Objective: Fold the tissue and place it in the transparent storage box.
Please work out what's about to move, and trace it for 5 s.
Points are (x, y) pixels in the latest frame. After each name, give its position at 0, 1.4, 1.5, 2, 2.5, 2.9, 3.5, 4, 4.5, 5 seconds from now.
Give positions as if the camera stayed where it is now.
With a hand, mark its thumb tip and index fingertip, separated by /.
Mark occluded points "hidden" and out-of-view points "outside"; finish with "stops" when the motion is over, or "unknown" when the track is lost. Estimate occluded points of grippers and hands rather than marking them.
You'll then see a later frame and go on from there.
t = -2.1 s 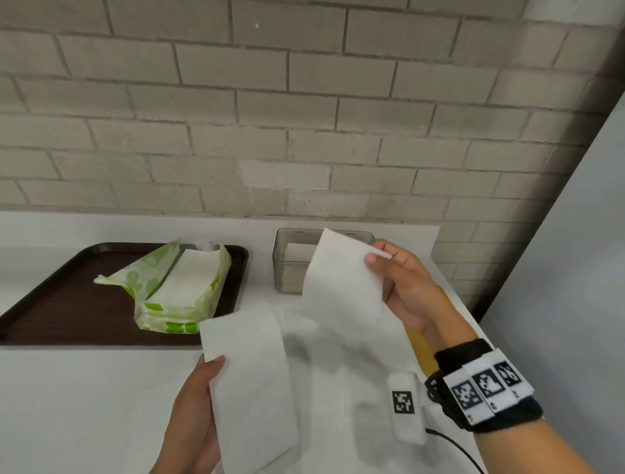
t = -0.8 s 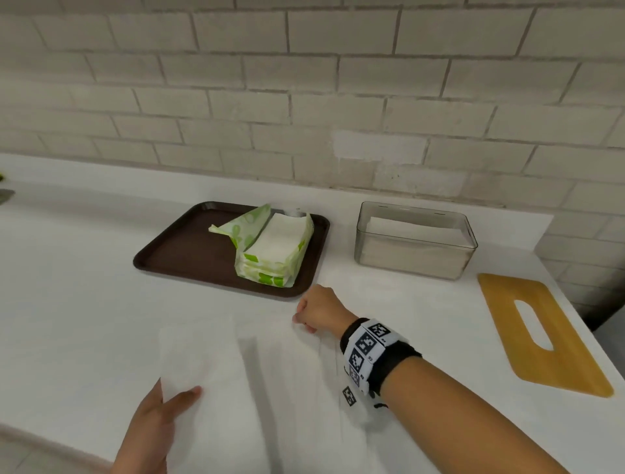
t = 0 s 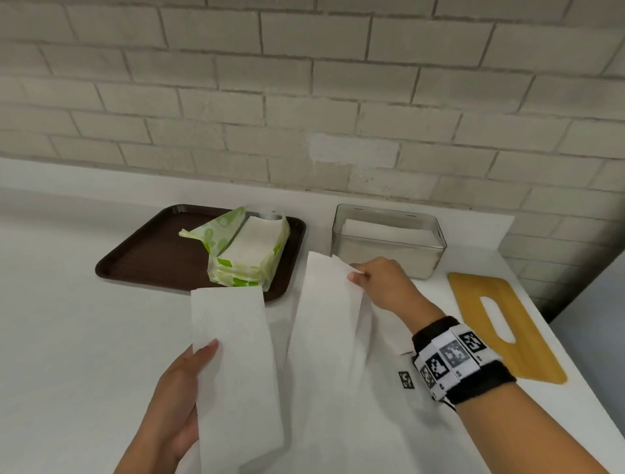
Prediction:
stack of folded white tissues: (237, 376) (279, 352) (263, 351) (244, 357) (313, 338) (360, 373) (313, 356) (319, 348) (377, 350) (398, 308)
folded white tissue: hidden (398, 334) (398, 334) (396, 322) (378, 310) hidden hidden hidden hidden hidden
folded white tissue: hidden hidden hidden hidden hidden hidden (423, 349) (430, 337) (382, 340) hidden
left hand: (220, 341)/(232, 332) (266, 327)/(281, 315) (252, 325)/(265, 312) (231, 321)/(245, 308) (306, 296)/(327, 298) (353, 341)/(360, 330) (306, 340)/(314, 333) (316, 323)/(325, 313) (348, 286)/(374, 298) (381, 295)/(383, 277)
right hand: (348, 272)/(344, 272) (425, 332)/(447, 312) (425, 332)/(442, 316) (418, 308)/(421, 294) (403, 241)/(386, 256) (385, 284)/(386, 288) (438, 318)/(436, 302) (449, 274)/(459, 254) (418, 264)/(412, 252) (415, 310)/(416, 284)

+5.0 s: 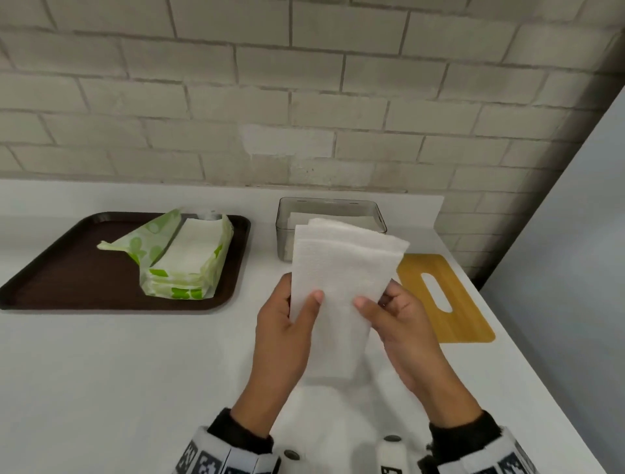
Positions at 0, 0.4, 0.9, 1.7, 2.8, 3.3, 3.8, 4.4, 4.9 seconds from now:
stack of folded white tissues: (338, 298) (328, 318) (335, 341) (349, 328) (325, 315) (235, 355) (253, 344) (339, 355) (328, 306)
folded white tissue: hidden hidden hidden hidden hidden (354, 313) (388, 284) (342, 354) hidden
left hand: (320, 288)/(320, 270) (324, 292)/(312, 276) (281, 328)/(286, 309) (338, 317)/(343, 305) (316, 298)/(313, 284) (227, 336)/(225, 330) (248, 331)/(253, 318) (304, 295)/(324, 296) (323, 297)/(311, 276)
right hand: (354, 298)/(354, 272) (330, 321)/(340, 292) (382, 337)/(390, 310) (368, 290)/(353, 267) (340, 302)/(330, 273) (375, 303)/(389, 286) (376, 260)/(376, 248) (340, 275)/(346, 264) (342, 285)/(346, 260)

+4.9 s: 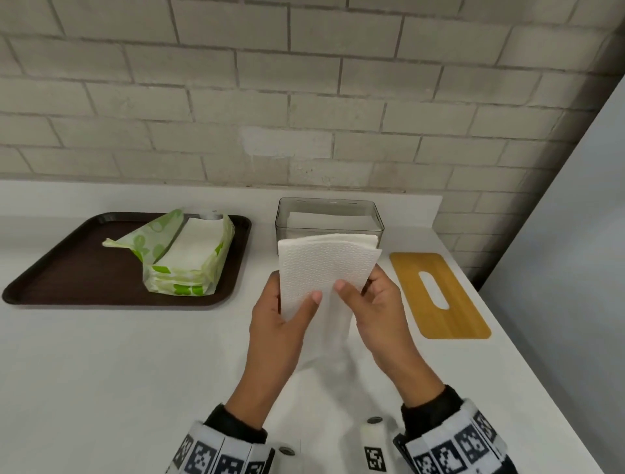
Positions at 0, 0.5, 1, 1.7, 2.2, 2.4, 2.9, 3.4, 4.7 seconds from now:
stack of folded white tissues: (322, 298) (294, 326) (312, 357) (311, 362) (309, 301) (304, 323) (191, 367) (184, 385) (275, 348)
folded white tissue: hidden hidden hidden hidden hidden hidden (321, 313) (349, 286) hidden
left hand: (317, 289)/(305, 269) (272, 289)/(262, 278) (253, 357)/(263, 339) (256, 364)/(259, 343) (309, 306)/(299, 283) (304, 314)/(291, 295) (183, 343)/(178, 330) (167, 357)/(173, 349) (257, 322)/(267, 310)
right hand: (336, 278)/(340, 254) (329, 363)/(321, 343) (364, 362)/(359, 339) (359, 337)/(359, 315) (320, 302)/(325, 272) (315, 314)/(320, 288) (315, 297)/(343, 284) (359, 261)/(363, 273) (352, 328)/(353, 303)

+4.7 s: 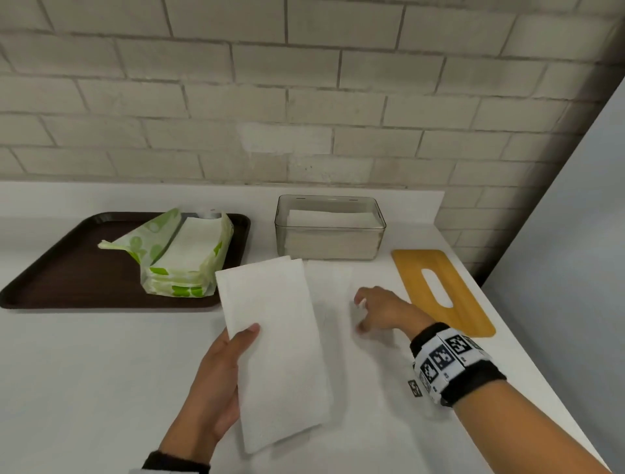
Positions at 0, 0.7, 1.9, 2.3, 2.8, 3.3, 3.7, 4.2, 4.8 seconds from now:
stack of folded white tissues: (276, 352) (261, 326) (300, 323) (324, 327) (322, 341) (336, 337) (323, 298) (266, 327) (251, 355)
folded white tissue: (347, 337) (337, 295) hidden hidden hidden hidden hidden hidden hidden
folded white tissue: hidden hidden hidden hidden hidden hidden hidden (349, 336) (380, 316)
left hand: (257, 326)/(268, 313) (244, 304)/(253, 291) (279, 294)/(269, 275) (267, 326)/(272, 307) (269, 338)/(276, 319) (337, 347)/(331, 314) (324, 304)/(311, 281) (260, 309)/(254, 302) (237, 327)/(239, 317)
right hand: (355, 328)/(355, 302) (346, 250)/(333, 259) (324, 359)/(320, 330) (374, 325)/(382, 301) (367, 349)/(370, 318) (349, 294)/(360, 271) (333, 292)/(344, 265) (358, 311)/(374, 291) (368, 296)/(371, 275)

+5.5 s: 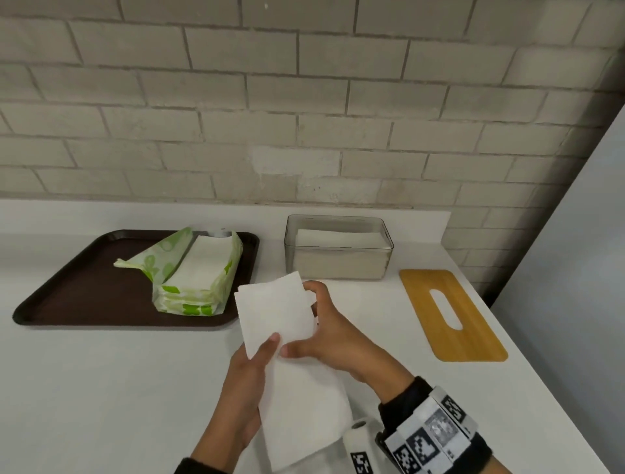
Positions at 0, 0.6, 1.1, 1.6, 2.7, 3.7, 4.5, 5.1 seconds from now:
stack of folded white tissues: (291, 371) (203, 403) (238, 375) (282, 373) (243, 385) (290, 371) (244, 382) (315, 362)
folded white tissue: hidden (300, 350) (320, 284) (301, 350) hidden hidden hidden hidden
folded white tissue: hidden hidden hidden hidden (315, 368) (295, 367) hidden hidden
left hand: (274, 329)/(280, 325) (187, 377)/(191, 370) (213, 345)/(229, 339) (250, 318)/(274, 319) (223, 352)/(231, 346) (274, 329)/(283, 321) (229, 356)/(234, 341) (302, 315)/(310, 307)
right hand: (276, 345)/(297, 282) (285, 338)/(305, 314) (331, 249)/(327, 245) (295, 265)/(310, 285) (320, 324)/(321, 314) (301, 270)/(302, 267) (331, 315)/(341, 303) (335, 315)/(342, 320)

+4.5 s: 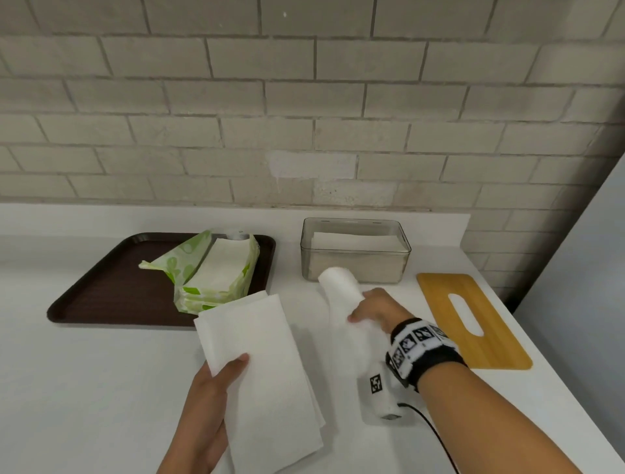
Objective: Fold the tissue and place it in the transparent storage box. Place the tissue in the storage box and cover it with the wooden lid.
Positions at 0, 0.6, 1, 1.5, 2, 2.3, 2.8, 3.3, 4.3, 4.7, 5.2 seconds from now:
stack of folded white tissues: (262, 383) (332, 365) (356, 325) (342, 347) (356, 370) (352, 368) (353, 388) (358, 239) (359, 248) (358, 246) (357, 251)
left hand: (248, 356)/(252, 342) (319, 318)/(327, 310) (350, 328)/(340, 303) (339, 326)/(317, 297) (298, 369)/(305, 345) (294, 378)/(308, 354) (289, 394)/(305, 368) (311, 239)/(296, 214) (331, 260)/(338, 234) (330, 256)/(334, 231) (322, 263)/(313, 234)
right hand: (347, 319)/(358, 306) (352, 318)/(359, 324) (366, 325)/(373, 293) (353, 377)/(360, 338) (408, 374)/(408, 357) (404, 391)/(396, 359) (407, 414)/(395, 377) (405, 239)/(413, 222) (391, 256)/(380, 239) (390, 259)/(377, 236) (400, 268)/(398, 238)

